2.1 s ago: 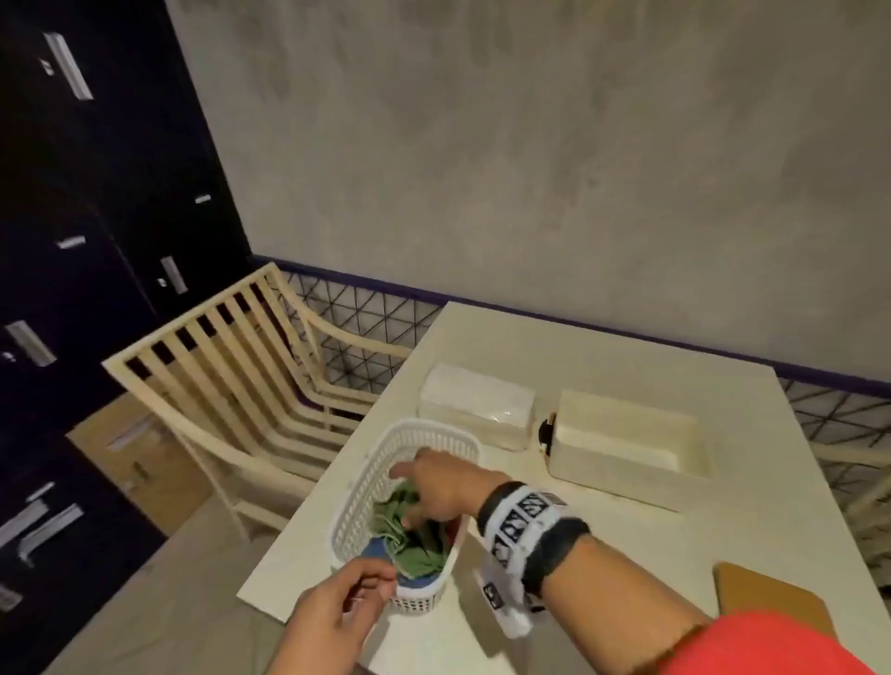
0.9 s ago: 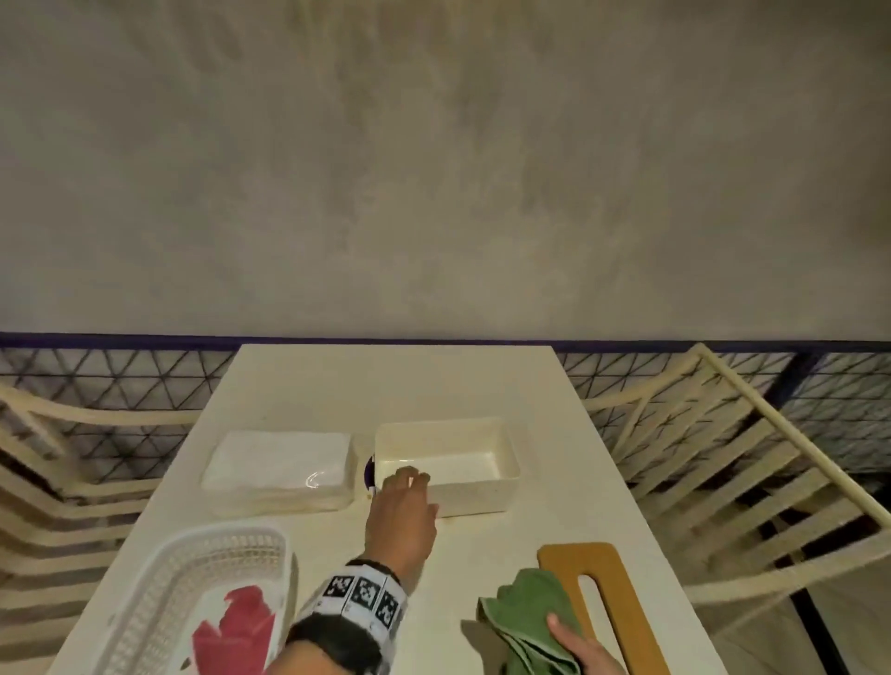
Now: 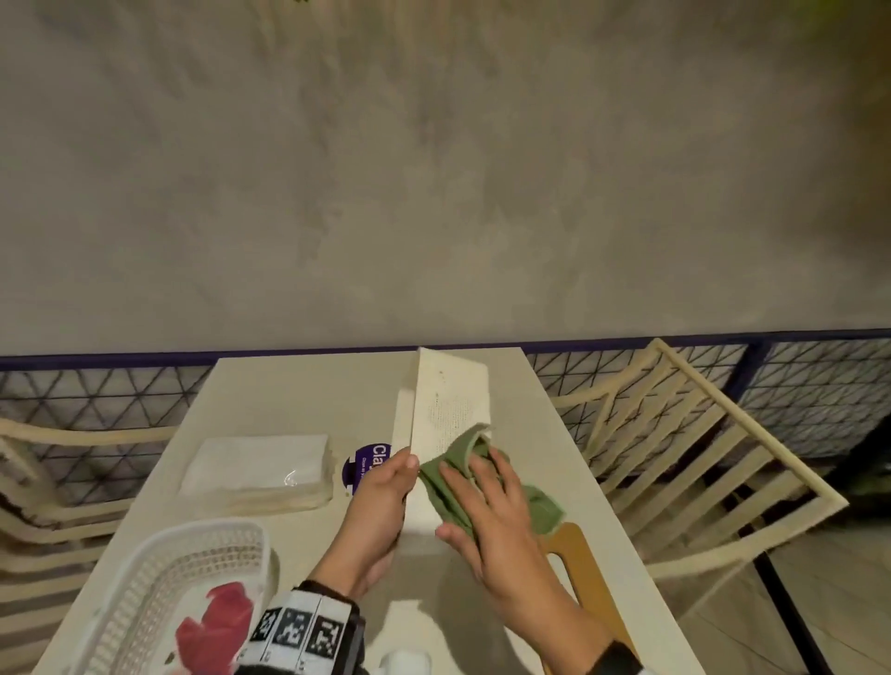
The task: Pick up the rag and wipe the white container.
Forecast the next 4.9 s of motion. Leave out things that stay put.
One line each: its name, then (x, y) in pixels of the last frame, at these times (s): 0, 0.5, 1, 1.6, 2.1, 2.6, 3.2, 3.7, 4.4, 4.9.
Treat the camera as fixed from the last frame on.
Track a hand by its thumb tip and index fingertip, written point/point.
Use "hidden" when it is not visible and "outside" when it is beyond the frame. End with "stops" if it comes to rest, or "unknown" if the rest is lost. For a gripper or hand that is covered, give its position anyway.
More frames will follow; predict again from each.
green rag: (480, 487) (430, 501) (423, 479) (423, 488) (404, 514) (389, 517) (404, 492) (378, 489) (388, 459) (396, 421)
white rectangular container: (443, 434) (404, 431) (406, 433) (395, 435) (400, 442) (397, 434) (386, 437) (375, 425) (382, 449) (396, 454)
left hand: (418, 459)/(439, 450) (370, 467)/(387, 479) (361, 460)/(394, 465) (361, 472)/(388, 455) (361, 470)/(390, 470) (350, 463)/(377, 460) (347, 462)/(376, 456) (335, 453)/(359, 441) (323, 459)/(355, 473) (382, 506)/(370, 447)
right hand: (440, 504)/(440, 459) (399, 555)/(367, 536) (382, 513)/(372, 484) (375, 528)/(358, 484) (405, 543)/(376, 492) (395, 551)/(356, 518) (415, 504)/(377, 476) (398, 511)/(347, 483) (402, 486)/(362, 449) (413, 449)/(369, 416)

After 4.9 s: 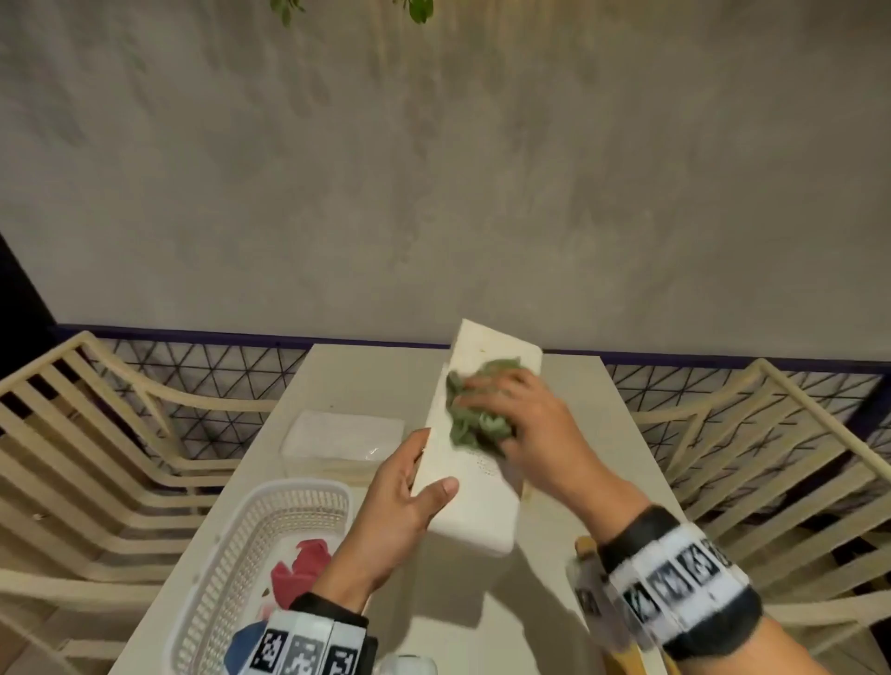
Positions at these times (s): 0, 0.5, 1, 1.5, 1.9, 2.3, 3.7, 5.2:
green rag: (480, 406) (466, 444) (446, 474) (424, 481) (441, 447) (447, 460) (456, 395) (448, 460)
white rectangular container: (479, 437) (451, 436) (453, 430) (451, 430) (455, 453) (446, 446) (447, 487) (447, 469)
left hand: (466, 481)/(456, 428) (426, 470)/(433, 432) (407, 443)/(432, 441) (365, 423)/(430, 433) (368, 430)/(425, 436) (445, 484)/(432, 446) (427, 509)/(427, 471) (359, 457)/(427, 460)
right hand: (495, 435)/(456, 400) (488, 478)/(441, 446) (466, 505)/(420, 486) (440, 522)/(386, 495) (459, 472)/(414, 453) (467, 488)/(416, 470) (474, 423)/(434, 396) (465, 491)/(424, 472)

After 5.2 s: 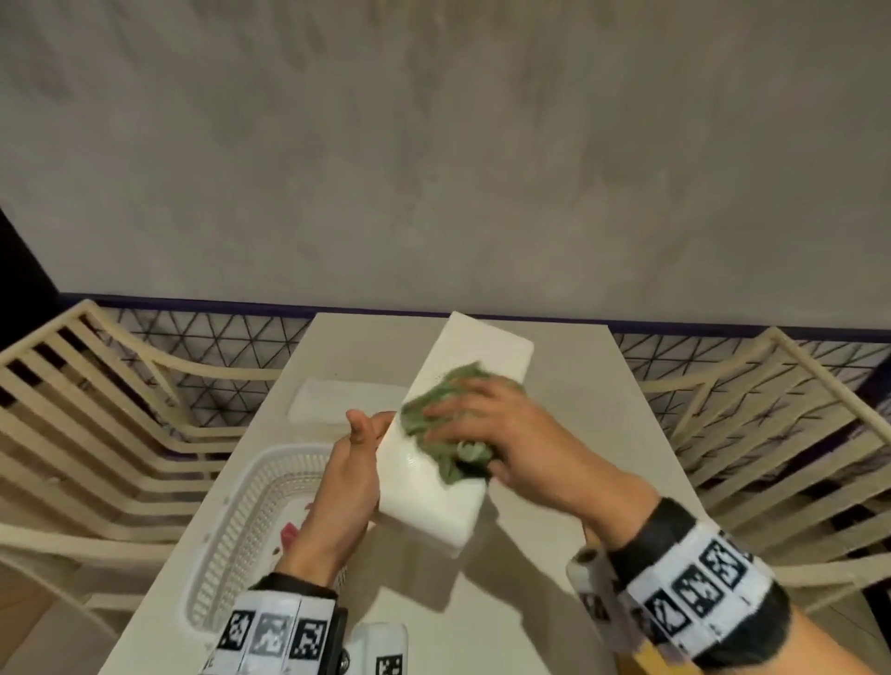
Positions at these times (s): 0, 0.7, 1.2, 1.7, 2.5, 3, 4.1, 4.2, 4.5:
green rag: (452, 422) (449, 368) (409, 402) (528, 370) (529, 423) (476, 440) (435, 425) (458, 435) (467, 439)
white rectangular container: (452, 429) (417, 419) (427, 428) (431, 503) (481, 482) (462, 455) (430, 472) (429, 461) (415, 451)
left hand: (362, 415)/(431, 421) (345, 436)/(396, 416) (414, 454)/(410, 419) (355, 514)/(388, 479) (474, 429)/(468, 449) (419, 418)/(412, 429) (391, 408)/(387, 422) (392, 405)/(385, 427) (375, 396)/(371, 422)
right hand: (470, 452)/(428, 433) (468, 399)/(432, 378) (407, 466)/(366, 426) (507, 378)/(496, 351) (516, 420)/(509, 394) (505, 459)/(455, 430) (458, 445)/(410, 426) (478, 446)/(438, 433) (496, 450)/(443, 443)

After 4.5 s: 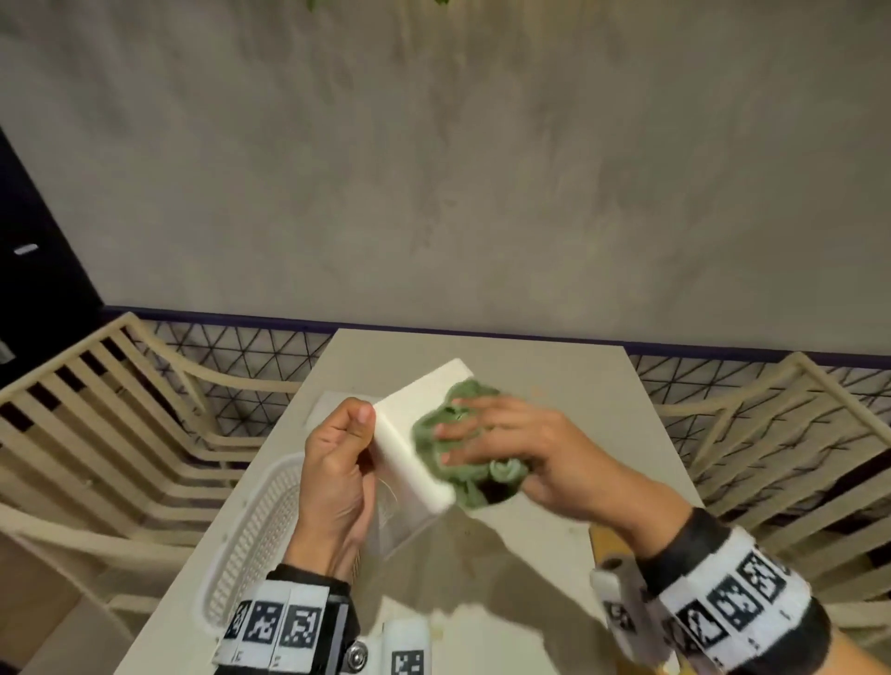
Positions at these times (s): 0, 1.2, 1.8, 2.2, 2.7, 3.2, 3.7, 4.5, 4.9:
green rag: (471, 448) (451, 441) (511, 402) (528, 406) (557, 389) (511, 441) (488, 447) (471, 433) (462, 426)
white rectangular container: (420, 457) (437, 444) (476, 458) (483, 438) (498, 455) (512, 497) (528, 458) (503, 461) (495, 441)
left hand: (385, 404)/(380, 428) (403, 395)/(406, 423) (430, 403)/(438, 428) (436, 387)/(443, 412) (419, 401)/(415, 434) (508, 452)/(522, 445) (463, 435)/(454, 452) (416, 444)/(415, 457) (408, 425)/(406, 442)
right hand: (499, 460)/(447, 450) (472, 459)/(433, 436) (511, 408)/(487, 384) (550, 422)/(514, 387) (544, 383)/(527, 365) (484, 434)/(474, 409) (488, 463)/(470, 434) (468, 465)/(449, 401) (464, 458)/(434, 429)

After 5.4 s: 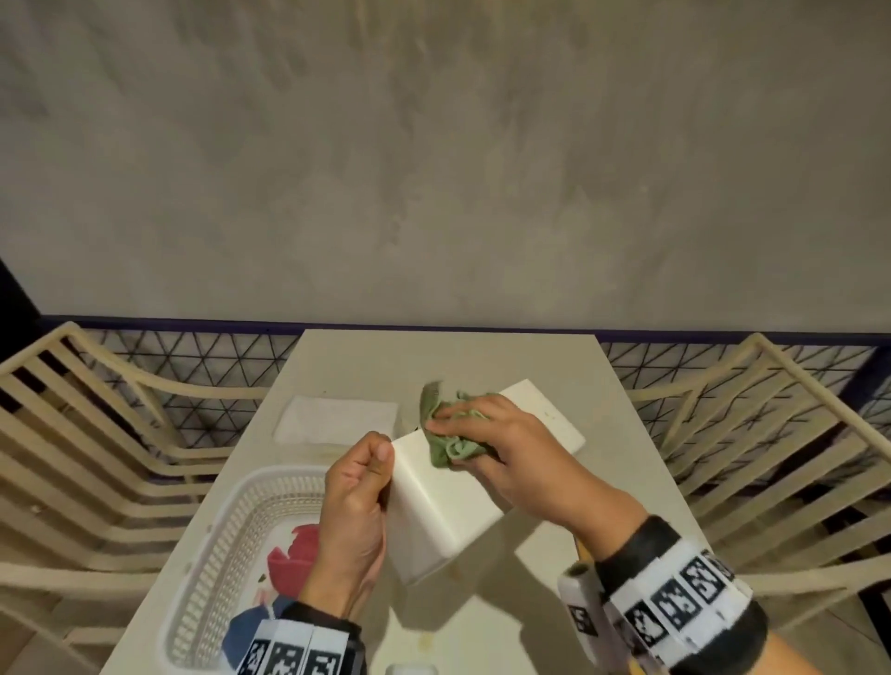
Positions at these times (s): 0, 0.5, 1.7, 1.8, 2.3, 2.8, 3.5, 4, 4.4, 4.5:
green rag: (452, 431) (431, 481) (395, 476) (458, 444) (395, 482) (492, 421) (497, 422) (478, 415) (485, 409) (497, 379)
white rectangular container: (471, 480) (465, 443) (451, 446) (438, 446) (453, 443) (453, 489) (470, 485) (471, 484) (466, 489) (474, 489)
left hand: (394, 449)/(392, 471) (364, 430)/(367, 454) (322, 425)/(335, 442) (330, 426)/(341, 447) (339, 425)/(348, 441) (356, 437)/(358, 486) (426, 447)/(439, 459) (424, 451)/(444, 455) (421, 454)/(442, 459) (429, 455)/(446, 459)
right hand: (455, 450)/(426, 418) (442, 507)/(409, 485) (425, 515)/(385, 502) (467, 464)/(437, 449) (417, 510)/(376, 502) (485, 430)/(460, 403) (499, 465)/(475, 432) (461, 460)/(437, 434) (490, 446)/(462, 417) (488, 416)/(472, 382)

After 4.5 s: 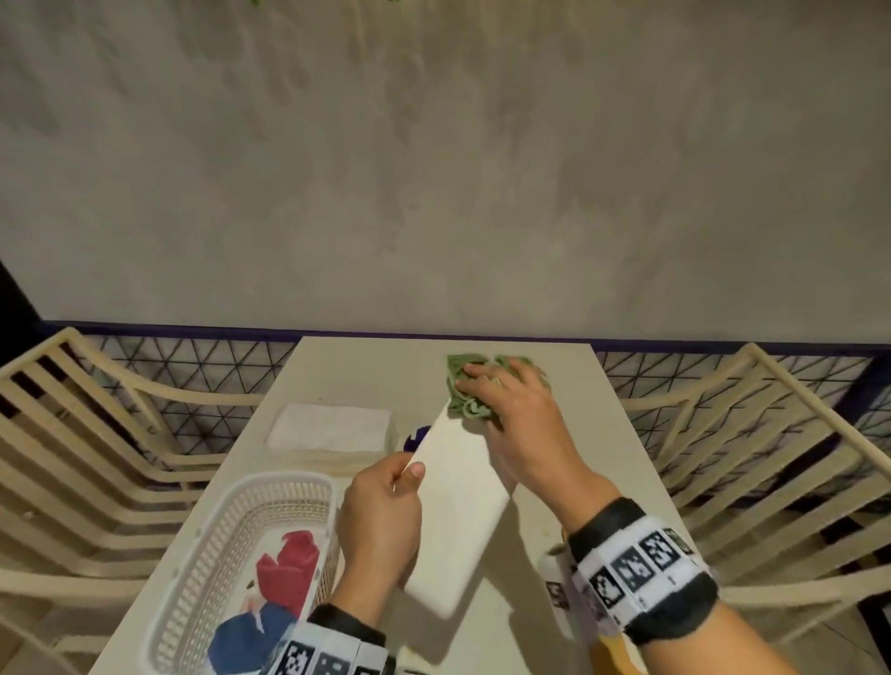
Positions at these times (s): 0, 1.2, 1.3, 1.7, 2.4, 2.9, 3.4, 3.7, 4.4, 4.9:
green rag: (483, 385) (490, 366) (454, 422) (462, 395) (526, 435) (513, 430) (429, 448) (458, 410) (492, 406) (449, 490)
white rectangular container: (459, 494) (457, 455) (451, 454) (442, 474) (480, 542) (471, 485) (449, 463) (399, 442) (460, 503) (484, 470)
left hand: (415, 460)/(431, 465) (404, 435)/(425, 444) (398, 437)/(415, 445) (396, 446)/(415, 442) (468, 474)/(482, 489) (428, 439)/(418, 465) (375, 409)/(391, 439) (336, 413)/(361, 426) (407, 464)/(411, 485) (415, 478)/(402, 478)
right hand: (474, 422)/(459, 388) (478, 416)/(462, 382) (445, 481)/(427, 447) (456, 441)/(431, 413) (510, 444)/(492, 427) (529, 466)/(485, 423) (441, 494)/(390, 459) (469, 458)/(421, 412) (470, 398)/(458, 396) (459, 542)/(417, 493)

